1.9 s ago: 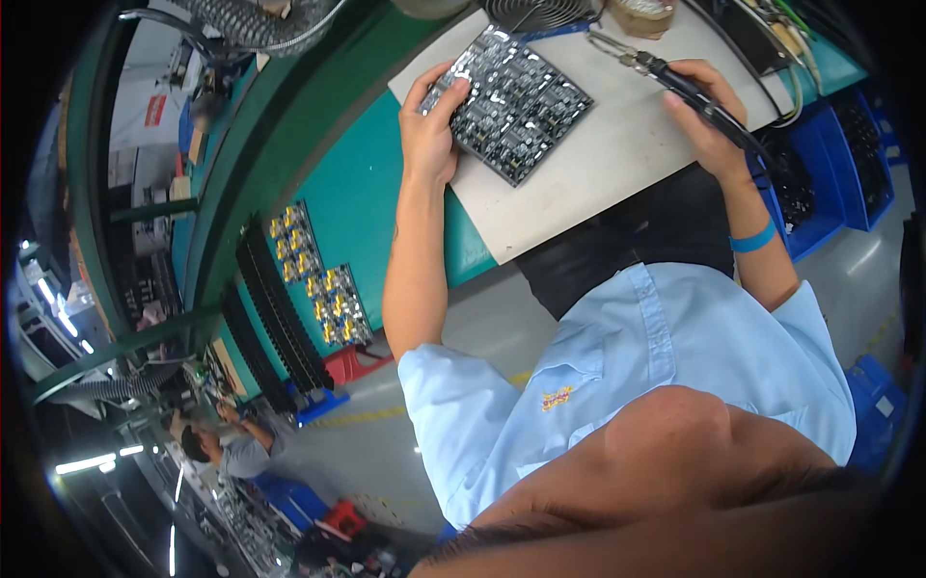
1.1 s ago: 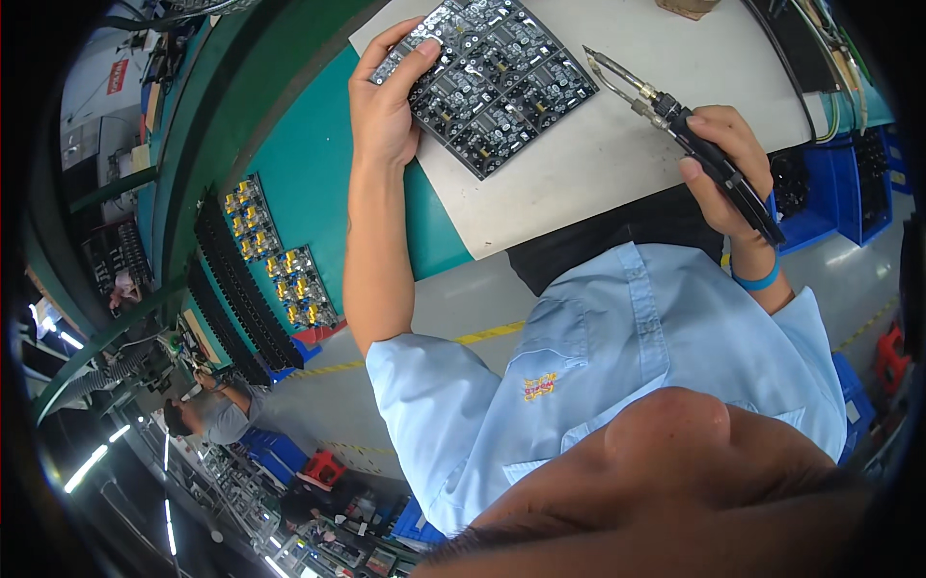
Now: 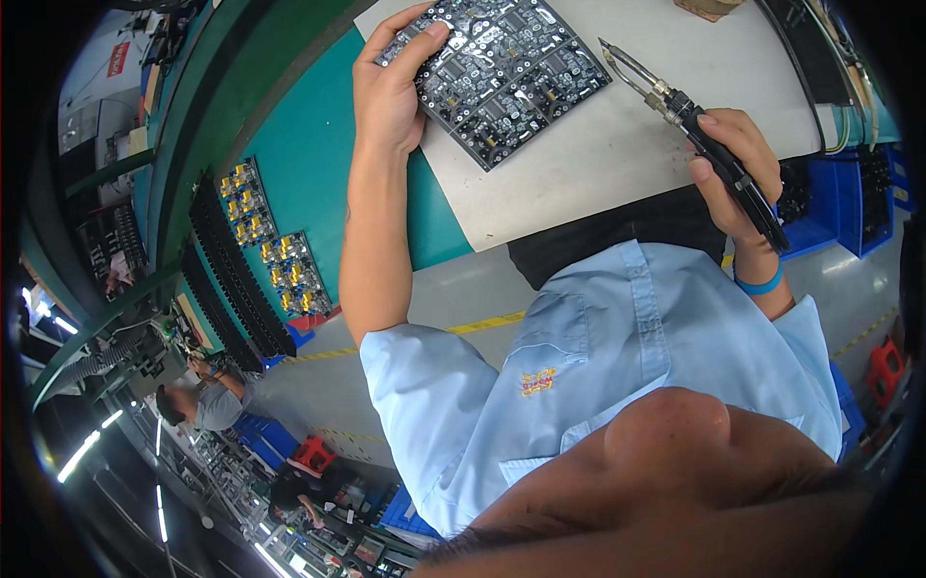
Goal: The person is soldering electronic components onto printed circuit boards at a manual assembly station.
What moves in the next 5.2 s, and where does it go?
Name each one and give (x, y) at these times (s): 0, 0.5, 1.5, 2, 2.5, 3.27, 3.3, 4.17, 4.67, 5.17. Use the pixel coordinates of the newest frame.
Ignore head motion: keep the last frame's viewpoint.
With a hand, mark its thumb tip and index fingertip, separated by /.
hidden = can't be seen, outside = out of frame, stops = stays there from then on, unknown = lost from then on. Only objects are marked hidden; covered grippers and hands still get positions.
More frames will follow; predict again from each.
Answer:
black circuit board panel: (492, 71) (493, 72) (496, 73) (494, 73) (494, 75) (498, 97) (500, 110) (506, 109) (487, 69) (485, 67)
black soldering iron with solder feed tube: (704, 136) (703, 136) (690, 177) (765, 120) (762, 94) (762, 99) stops

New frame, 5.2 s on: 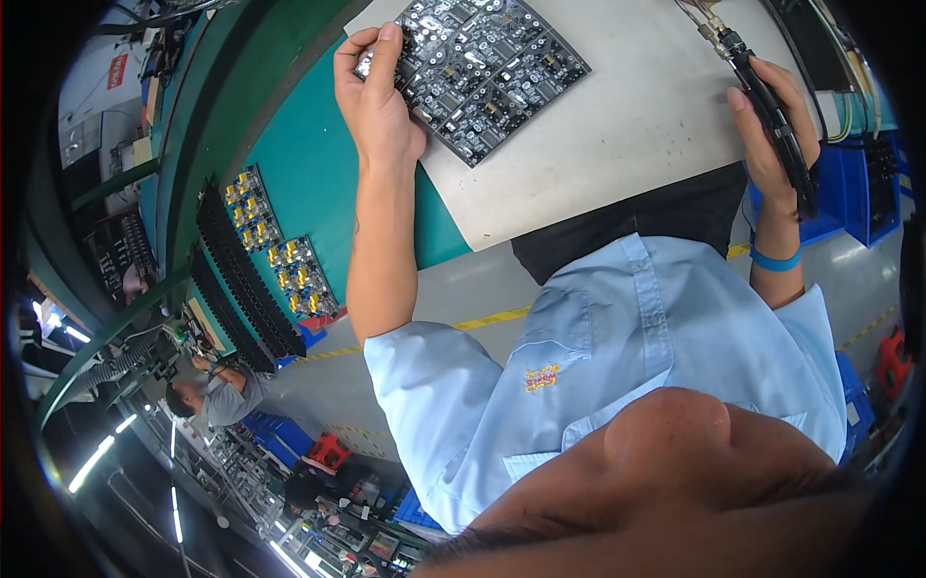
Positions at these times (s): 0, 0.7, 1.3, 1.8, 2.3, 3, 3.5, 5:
black soldering iron with solder feed tube: (758, 91) (755, 92) (674, 163) (672, 164) (698, 143) (733, 114) hidden (751, 85)
left hand: (386, 33)/(377, 34) (391, 33)/(376, 27) (424, 38)/(387, 17) stops
right hand: (730, 96)/(750, 61) (727, 98)/(747, 60) (670, 187)/(657, 147) (667, 186)/(655, 147) unknown

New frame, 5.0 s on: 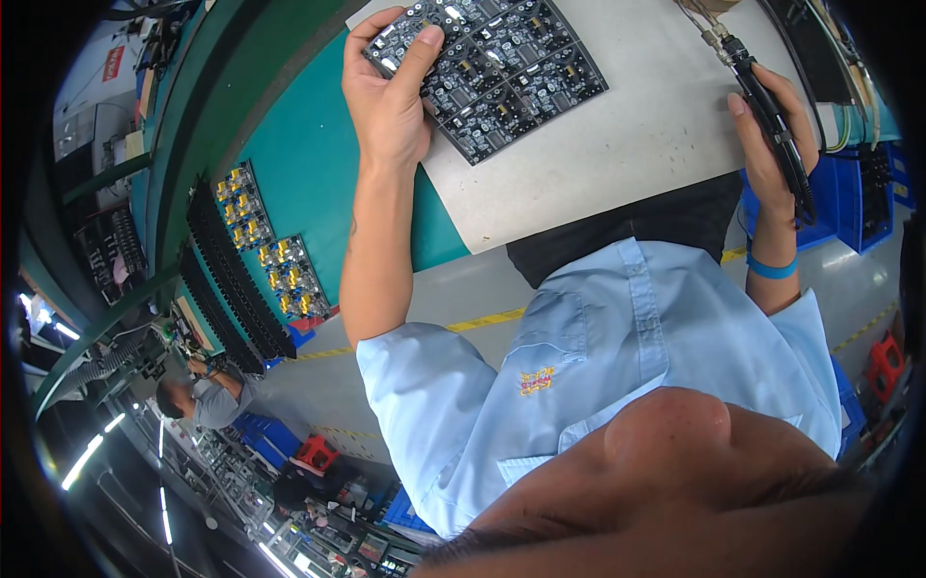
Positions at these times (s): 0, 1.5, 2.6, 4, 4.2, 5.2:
black soldering iron with solder feed tube: (755, 95) (755, 95) (756, 98) (674, 151) (677, 151) (703, 129)
right hand: (731, 102)/(753, 66) (729, 102)/(750, 66) (727, 103)/(747, 64) (670, 172)/(661, 135) (676, 174)/(670, 136) (696, 153)/(700, 109)

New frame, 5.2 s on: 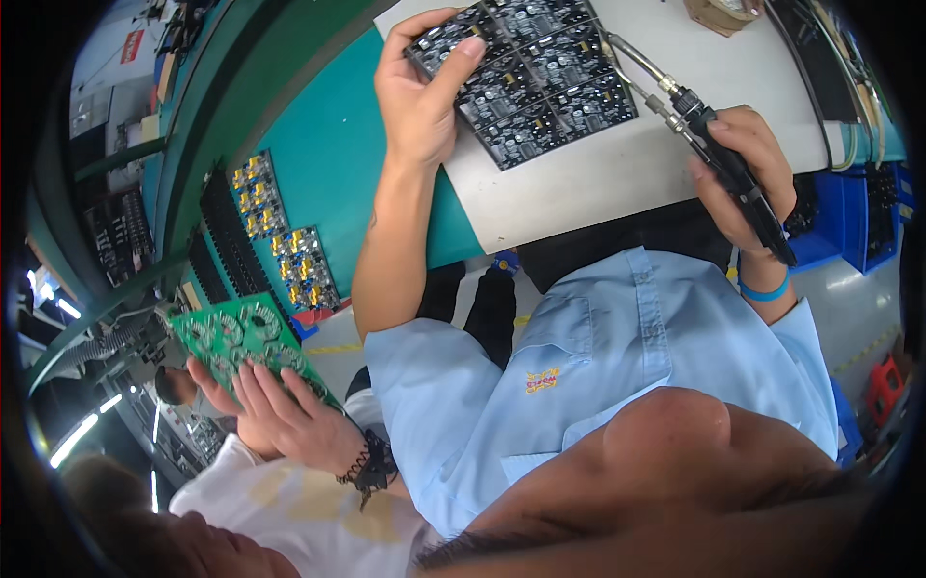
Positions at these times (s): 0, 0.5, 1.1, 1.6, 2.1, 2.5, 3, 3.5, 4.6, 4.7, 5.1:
black circuit board panel: (525, 74) (539, 65) (540, 59) (537, 60) (534, 66) stops
black soldering iron with solder feed tube: (710, 140) (742, 125) (740, 114) (741, 111) (741, 129) (726, 118) (718, 119) (682, 134) (705, 125) stops
left hand: (471, 43)/(445, 15) (492, 39)/(465, 8) (497, 34)/(467, 9) (494, 38)/(466, 11) (498, 38)/(466, 11) (485, 49)/(455, 16) stops
right hand: (703, 163)/(708, 121) (715, 130)/(727, 93) (715, 122)/(726, 87) (715, 118)/(726, 84) (713, 123)/(726, 88) (709, 138)/(724, 98) (701, 144)/(711, 105) (679, 163)/(676, 119) (687, 150)/(694, 108) unknown

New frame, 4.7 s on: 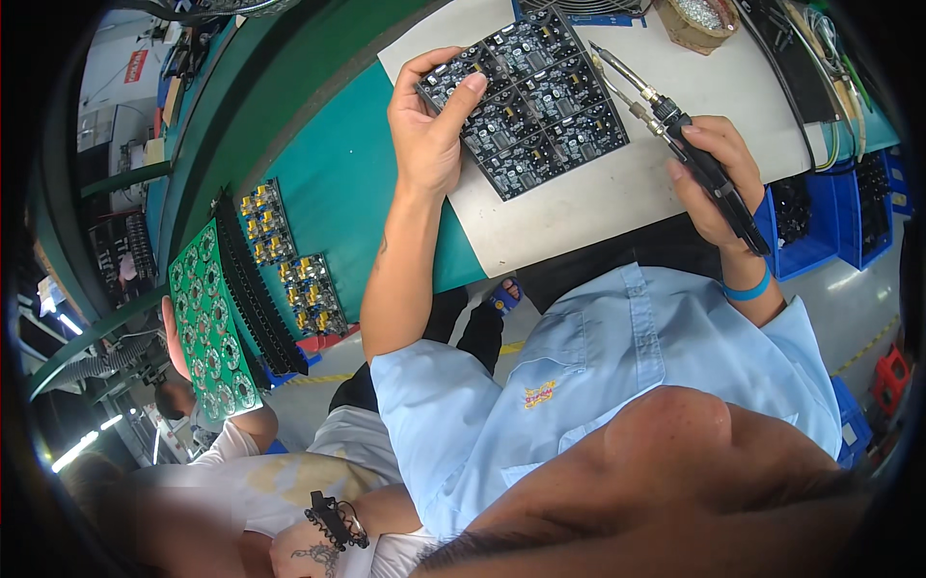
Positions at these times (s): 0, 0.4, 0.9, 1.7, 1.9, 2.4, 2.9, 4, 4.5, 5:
black soldering iron with solder feed tube: (690, 144) (688, 143) (684, 154) (678, 154) (677, 154) (758, 111) (753, 123) (683, 149) (688, 149) (693, 149)
left hand: (480, 85)/(456, 56) (482, 84)/(456, 55) (484, 88)/(457, 56) (491, 91)/(462, 56) (491, 92)/(461, 56) (491, 87)/(466, 55) (485, 103)/(466, 53) (492, 114)/(469, 55) (493, 114)/(470, 56) unknown

